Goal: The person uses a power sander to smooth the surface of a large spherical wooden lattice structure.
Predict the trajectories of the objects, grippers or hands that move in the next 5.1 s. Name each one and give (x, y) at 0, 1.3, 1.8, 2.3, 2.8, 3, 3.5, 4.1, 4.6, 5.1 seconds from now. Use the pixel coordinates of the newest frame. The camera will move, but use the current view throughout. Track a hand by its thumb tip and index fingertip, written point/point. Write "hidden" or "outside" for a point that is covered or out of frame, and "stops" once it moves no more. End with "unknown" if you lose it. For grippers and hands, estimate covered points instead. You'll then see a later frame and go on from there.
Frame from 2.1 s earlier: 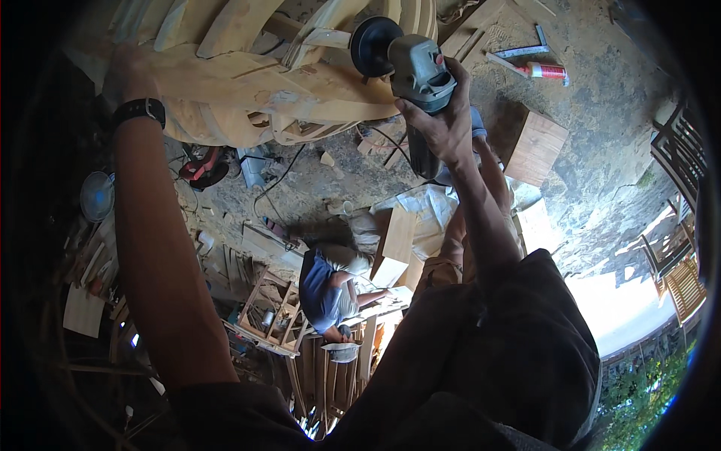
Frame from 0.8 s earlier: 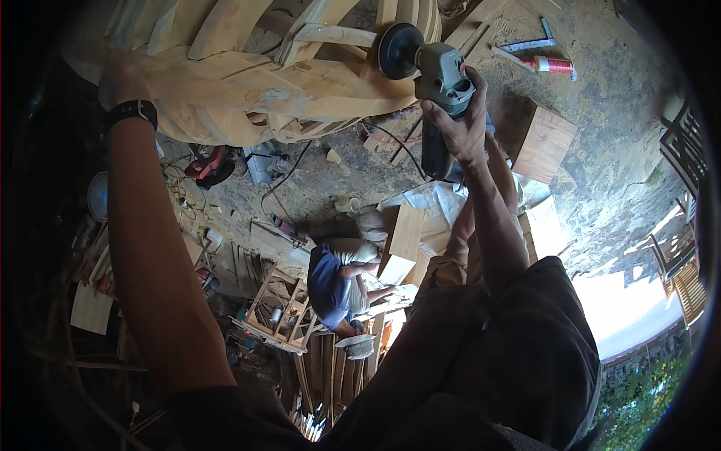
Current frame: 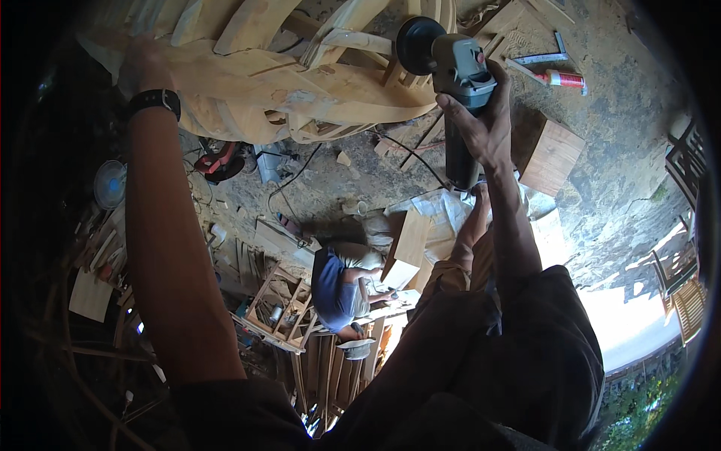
corded grey and black angle grinder with sanding disc: (461, 88) (402, 90) (399, 91) (429, 82) (465, 91) (405, 91) (477, 105) (451, 101) (432, 95) (437, 98)
left hand: (145, 35)/(149, 37) (144, 33)/(154, 45) (145, 28)/(160, 39) (150, 29)/(161, 39) (160, 31)/(158, 38) (158, 29)/(157, 33) (150, 32)/(152, 39) (147, 35)/(152, 35) (147, 32)/(154, 34) (152, 28)/(158, 37)
right hand: (435, 94)/(478, 55) (386, 111)/(431, 47) (380, 113)/(430, 47) (399, 93)/(453, 39) (437, 87)/(492, 57) (394, 113)/(439, 54) (452, 104)/(501, 81) (428, 108)/(476, 77) (411, 112)/(461, 69) (413, 112)/(462, 68)

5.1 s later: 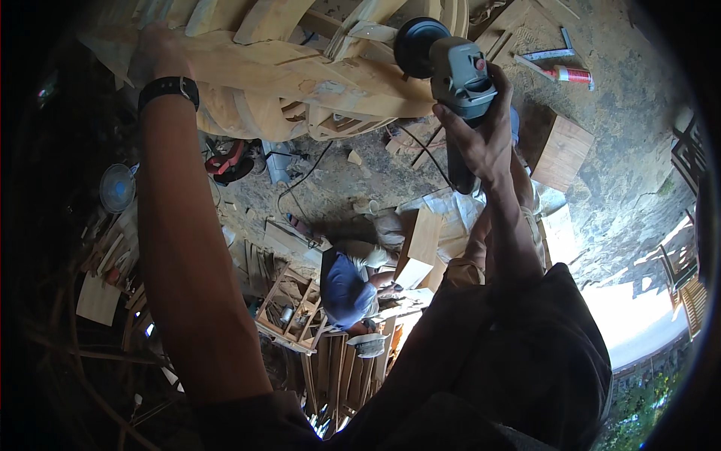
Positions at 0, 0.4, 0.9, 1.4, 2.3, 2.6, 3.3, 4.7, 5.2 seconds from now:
corded grey and black angle grinder with sanding disc: (461, 92) (436, 79) (441, 75) (424, 80) (427, 77) (479, 70) (460, 76) (436, 74) (453, 70)
left hand: (161, 23)/(167, 33) (173, 17)/(169, 32) (164, 28)/(166, 32) (157, 25)/(161, 39) (165, 23)/(165, 27) (165, 22)/(165, 30) (155, 23)/(162, 33) (162, 30)/(164, 40) (187, 46)/(176, 47)
right hand: (439, 106)/(483, 63) (420, 100)/(461, 39) (420, 94)/(460, 32) (406, 98)/(446, 28) (409, 94)/(450, 28) (454, 72)/(503, 29) (431, 88)/(477, 35) (413, 97)/(453, 29) (430, 89)/(474, 28)

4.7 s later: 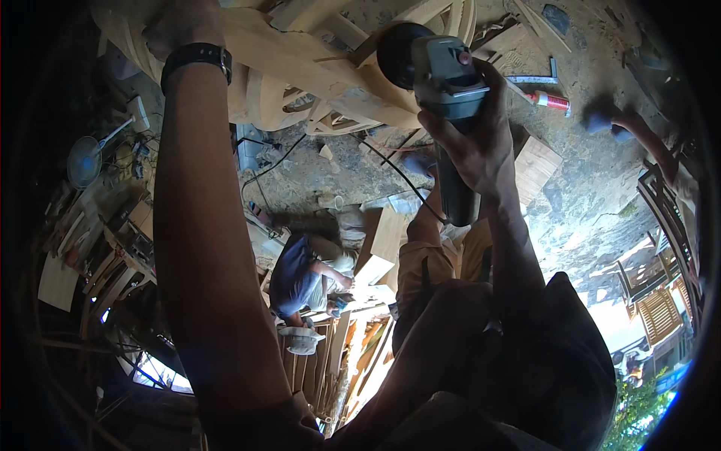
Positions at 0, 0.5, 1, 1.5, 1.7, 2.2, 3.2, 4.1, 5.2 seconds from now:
corded grey and black angle grinder with sanding disc: (451, 99) (465, 98) (458, 100) (467, 114) (445, 99) (526, 118) (501, 60) (472, 74) (480, 72)
left hand: outside/(177, 5) (195, 17)/(183, 15) outside/(176, 4) (190, 2)/(181, 6) (179, 1)/(173, 7) (182, 5)/(172, 11) unknown
right hand: (428, 116)/(473, 62) (443, 111)/(490, 65) (432, 116)/(484, 72) (448, 123)/(485, 92) (428, 121)/(466, 78) (511, 119)/(545, 99) (510, 54)/(506, 8) (467, 97)/(476, 36) (476, 86)/(467, 30)

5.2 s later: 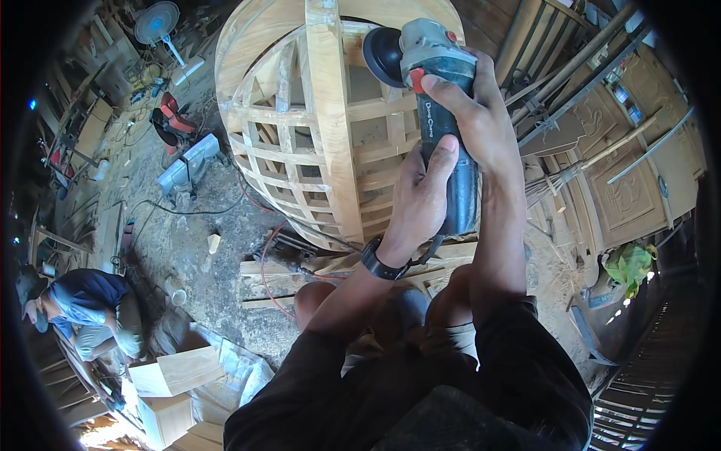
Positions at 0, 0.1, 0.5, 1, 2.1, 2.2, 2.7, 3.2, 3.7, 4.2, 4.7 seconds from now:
corded grey and black angle grinder with sanding disc: (443, 108) (444, 112) (445, 119) (443, 104) (443, 89) (443, 97) (443, 158) (449, 150) (447, 116) (447, 130) (448, 100)
left hand: (445, 138)/(456, 152) (447, 148)/(457, 160) (447, 155)/(458, 164) (446, 139)/(461, 149) (447, 109)/(468, 124) (448, 119)/(466, 134) (439, 197)/(445, 201) (450, 175)/(440, 174) (450, 135)/(452, 150) (447, 135)/(454, 163) (446, 113)/(449, 142)
right hand: (434, 79)/(450, 57) (437, 88)/(453, 65) (443, 96)/(462, 75) (435, 78)/(449, 65) (434, 53)/(437, 41) (435, 61)/(439, 46) (443, 154)/(468, 116) (432, 156)/(474, 120) (425, 121)/(472, 86) (424, 140)/(471, 97) (429, 97)/(469, 67)

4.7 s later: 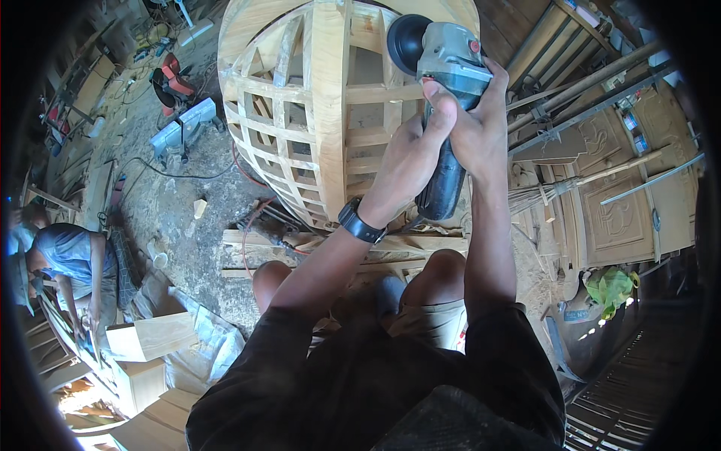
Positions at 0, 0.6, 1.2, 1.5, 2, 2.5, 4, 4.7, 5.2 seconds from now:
corded grey and black angle grinder with sanding disc: (451, 96) (443, 190) (504, 208) (491, 133) (488, 177) (486, 179) (499, 197) (498, 201) (497, 195)
left hand: (447, 109)/(446, 137) (365, 272)/(351, 278) (298, 245)/(289, 261) (347, 244)/(340, 252) (278, 214)/(278, 231) (311, 236)/(304, 258) (317, 220)/(302, 234) (305, 226)/(302, 237) (307, 220)/(294, 237)
right hand: (431, 90)/(478, 65) (499, 147)/(475, 126) (551, 171)/(542, 140) (499, 98)/(513, 81) (540, 115)/(523, 94) (531, 120)/(532, 102) (529, 149)/(539, 129) (542, 158)/(531, 132) (554, 150)/(524, 135)

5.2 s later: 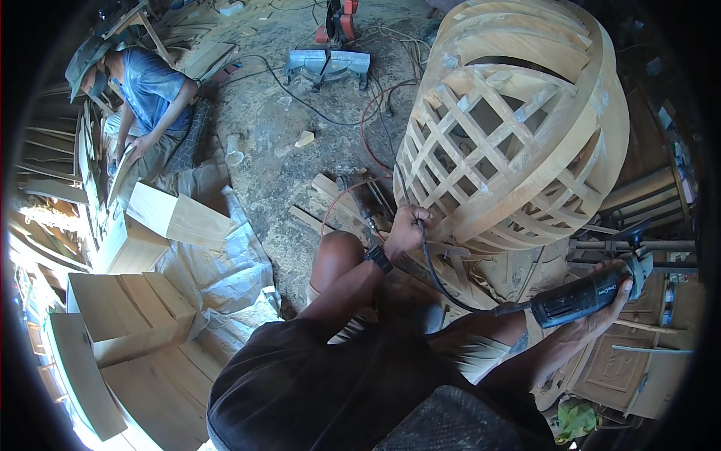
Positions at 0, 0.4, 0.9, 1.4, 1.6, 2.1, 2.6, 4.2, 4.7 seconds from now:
corded grey and black angle grinder with sanding disc: (589, 291) (612, 262) (660, 188) hidden hidden hidden hidden hidden hidden
left hand: (435, 221)/(415, 227) (432, 203)/(423, 201) (301, 286)/(299, 289) (201, 380)/(210, 384) (179, 318)/(188, 319) (100, 171)/(110, 179) (113, 146)/(118, 157) (192, 6)/(193, 12) outside
right hand: (630, 283)/(617, 263) (647, 268)/(637, 244) (695, 186)/(664, 161) unknown

